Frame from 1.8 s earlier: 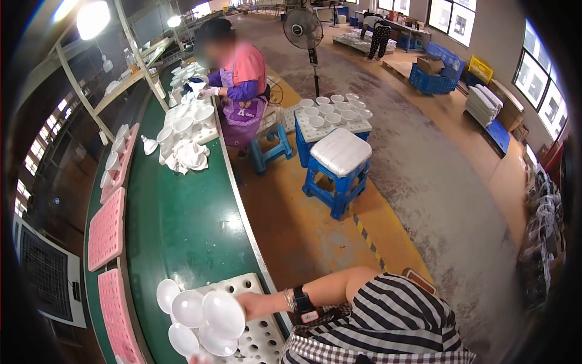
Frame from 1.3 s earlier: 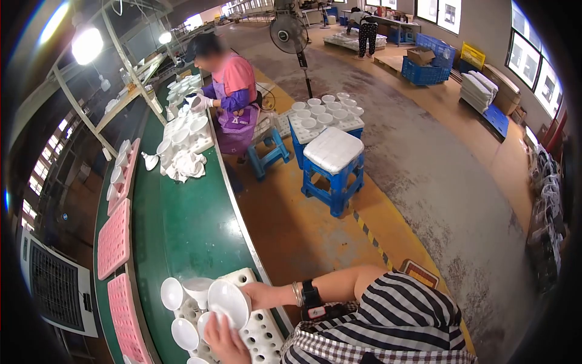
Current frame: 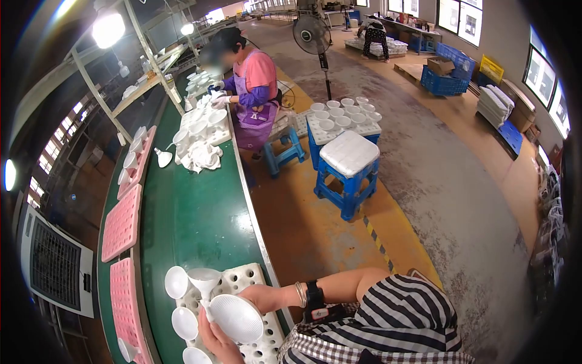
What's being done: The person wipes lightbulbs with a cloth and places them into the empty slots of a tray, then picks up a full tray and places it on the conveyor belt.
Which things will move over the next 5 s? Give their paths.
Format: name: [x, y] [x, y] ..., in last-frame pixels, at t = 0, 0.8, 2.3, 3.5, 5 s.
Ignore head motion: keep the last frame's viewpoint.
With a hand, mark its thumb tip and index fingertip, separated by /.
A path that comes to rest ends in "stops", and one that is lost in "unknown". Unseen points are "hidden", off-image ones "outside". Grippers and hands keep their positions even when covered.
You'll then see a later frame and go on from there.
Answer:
white reflector lightbulb: [236, 318] [241, 303] [241, 322] [260, 329] [263, 332]
folded white wiping cloth: [208, 311] [190, 315] [204, 316] [226, 324] [228, 328]
left hand: [211, 322]/[208, 311] [208, 328]/[197, 318] [219, 320]/[203, 309] [236, 332]/[225, 316] [241, 337]/[232, 321]
right hand: [245, 320]/[235, 312] [236, 303]/[224, 295] [257, 325]/[236, 319] [270, 330]/[256, 323] [276, 331]/[250, 316]

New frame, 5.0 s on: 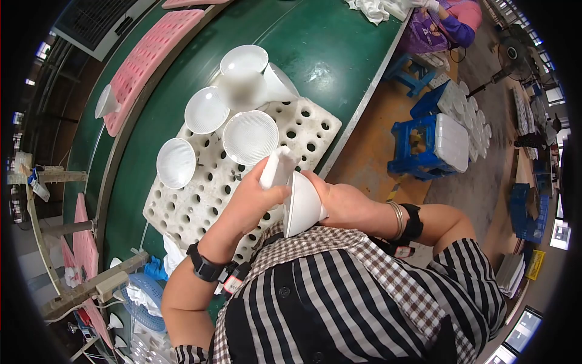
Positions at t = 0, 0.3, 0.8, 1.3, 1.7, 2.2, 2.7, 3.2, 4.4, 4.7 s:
white reflector lightbulb: [302, 204] [303, 203] [308, 201] [310, 203] [311, 203] [328, 210] [328, 200] [324, 189] [319, 172] [320, 165]
folded white wiping cloth: [277, 167] [279, 190] [284, 186] [291, 174] [277, 151] [281, 158] [305, 149] [306, 170] [213, 128] [288, 143]
left hand: [288, 195]/[286, 161] [288, 216]/[292, 172] [292, 215]/[298, 173] [297, 197]/[308, 163] [289, 161]/[288, 145] [281, 172]/[280, 154] [300, 166]/[304, 147] [302, 191]/[303, 162] [234, 152]/[233, 124] [280, 177]/[299, 154]
right hand: [317, 216]/[307, 174] [315, 215]/[305, 174] [317, 211]/[308, 171] [318, 207]/[307, 162] [322, 208]/[310, 162] [339, 212]/[330, 169] [332, 216]/[337, 162] [330, 218]/[337, 159] [326, 202]/[326, 199] [319, 200]/[320, 197]

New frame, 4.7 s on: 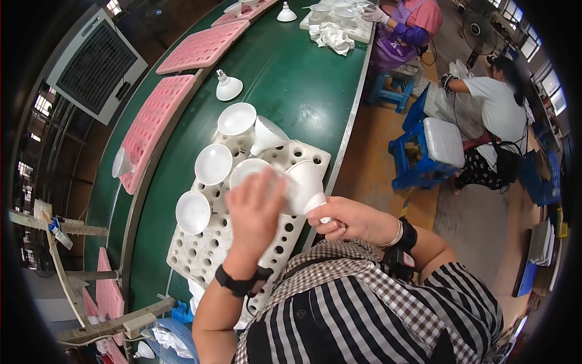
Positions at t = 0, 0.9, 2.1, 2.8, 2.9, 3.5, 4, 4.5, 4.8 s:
white reflector lightbulb: [306, 188] [293, 213] [294, 217] [295, 216] [292, 218] [296, 218] [295, 218] [290, 222] [272, 229]
folded white wiping cloth: [276, 176] [287, 224] [265, 214] [276, 205] [265, 211] [271, 212] [287, 220] [275, 220] [258, 230]
left hand: [275, 204]/[284, 182] [283, 239]/[281, 224] [267, 223]/[263, 213] [276, 215]/[275, 206] [267, 217]/[265, 209] [275, 223]/[274, 212] [285, 232]/[288, 220] [279, 244]/[276, 225] [285, 245]/[281, 227]
right hand: [310, 216]/[311, 214] [299, 228]/[303, 233] [299, 233]/[300, 234] [296, 234]/[299, 236] [297, 236]/[299, 237] [297, 236]/[301, 236] [297, 241]/[300, 242] [296, 240]/[297, 240] [286, 249]/[288, 247]

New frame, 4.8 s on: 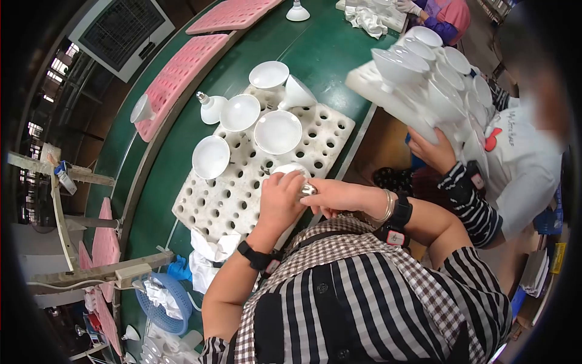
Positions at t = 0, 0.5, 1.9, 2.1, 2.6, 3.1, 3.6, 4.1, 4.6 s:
white reflector lightbulb: [294, 177] [273, 179] [281, 161] [276, 154] [274, 160] [272, 164] [293, 161] [288, 173] [283, 159]
folded white wiping cloth: [280, 176] [247, 188] [254, 182] [249, 165] [209, 147] [222, 169] [271, 154] [226, 158] [223, 142]
left hand: [303, 199]/[302, 178] [246, 182]/[238, 167] [247, 165]/[254, 154] [258, 175]/[245, 153] [213, 157]/[209, 139] [225, 157]/[229, 152] [253, 169]/[254, 148] [242, 161]/[240, 145] [235, 151]/[237, 144]
right hand: [305, 200]/[306, 199] [292, 199]/[285, 145] [297, 144]/[272, 138] [290, 132]/[265, 136] [283, 142]/[267, 142] [292, 146]/[271, 143] [308, 129]/[272, 146] [307, 134]/[264, 168] [302, 152]/[291, 132]

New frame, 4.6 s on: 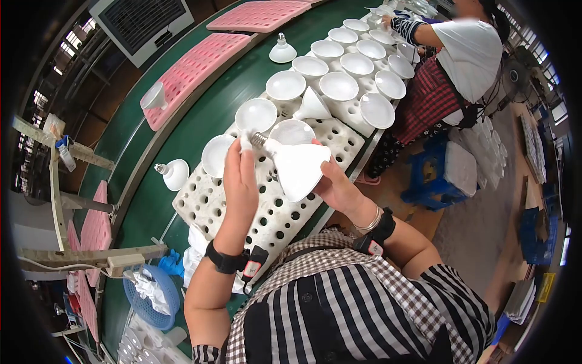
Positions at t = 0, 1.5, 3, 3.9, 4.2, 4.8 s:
white reflector lightbulb: [297, 167] [293, 176] [205, 117] stops
folded white wiping cloth: [246, 141] [256, 170] [218, 204] [218, 212] stops
left hand: [258, 152]/[260, 145] [271, 181]/[266, 158] [219, 203]/[211, 197] [228, 210]/[221, 207] stops
right hand: [324, 162]/[310, 141] [326, 156]/[288, 166] [303, 120]/[298, 125] [299, 137]/[296, 134] [296, 124]/[295, 126] [299, 104]/[302, 111]

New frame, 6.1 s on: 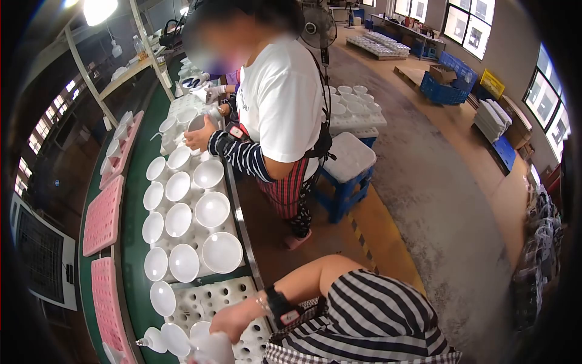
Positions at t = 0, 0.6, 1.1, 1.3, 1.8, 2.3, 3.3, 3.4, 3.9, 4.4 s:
white reflector lightbulb: hidden [210, 337] [212, 326] [207, 329] [207, 331] [224, 342] [258, 345] [258, 345] [259, 350] [256, 355]
folded white wiping cloth: hidden [207, 340] [174, 356] [178, 356] [188, 355] [200, 363] outside outside [221, 358] [211, 359]

